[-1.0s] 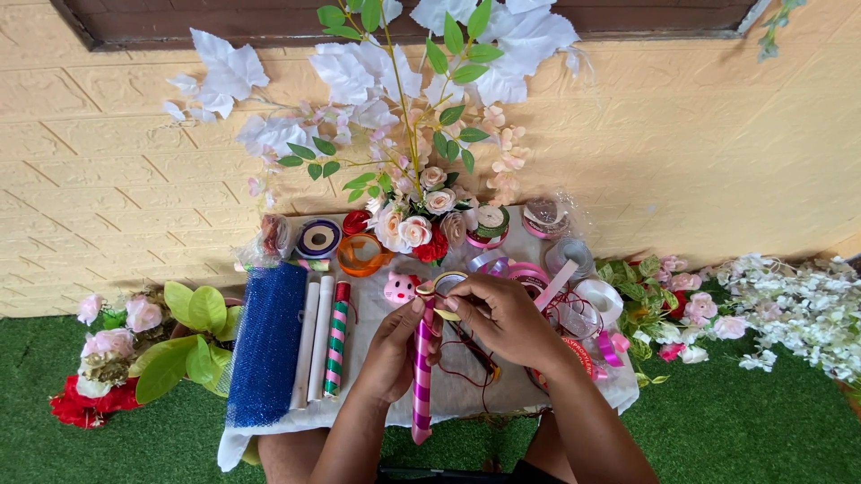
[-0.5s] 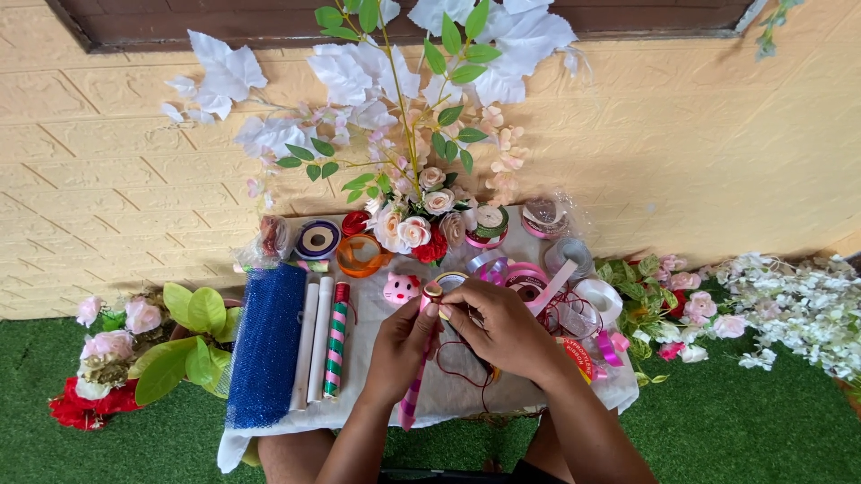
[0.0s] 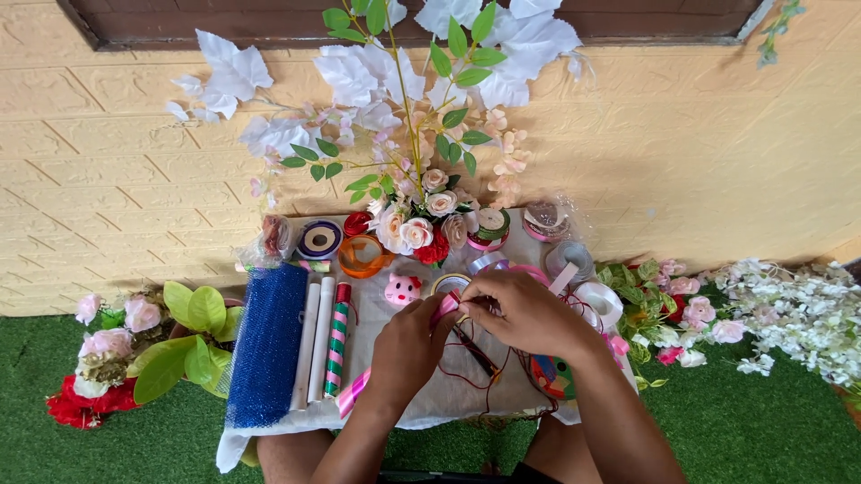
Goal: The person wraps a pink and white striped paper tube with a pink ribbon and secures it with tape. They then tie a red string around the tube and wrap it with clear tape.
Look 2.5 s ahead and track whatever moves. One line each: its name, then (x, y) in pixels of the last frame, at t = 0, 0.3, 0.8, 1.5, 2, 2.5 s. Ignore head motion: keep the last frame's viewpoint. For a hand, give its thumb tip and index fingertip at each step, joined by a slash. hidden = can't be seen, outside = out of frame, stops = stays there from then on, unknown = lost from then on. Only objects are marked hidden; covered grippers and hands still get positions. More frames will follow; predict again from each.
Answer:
pink striped paper tube: (397, 354) (392, 361) (395, 363) (422, 365) (424, 366) (430, 362)
left hand: (457, 315)/(447, 299) (462, 324)/(449, 328) (472, 344)/(457, 349) (430, 308)/(456, 310) (442, 322)/(442, 332) (443, 321)/(450, 331)

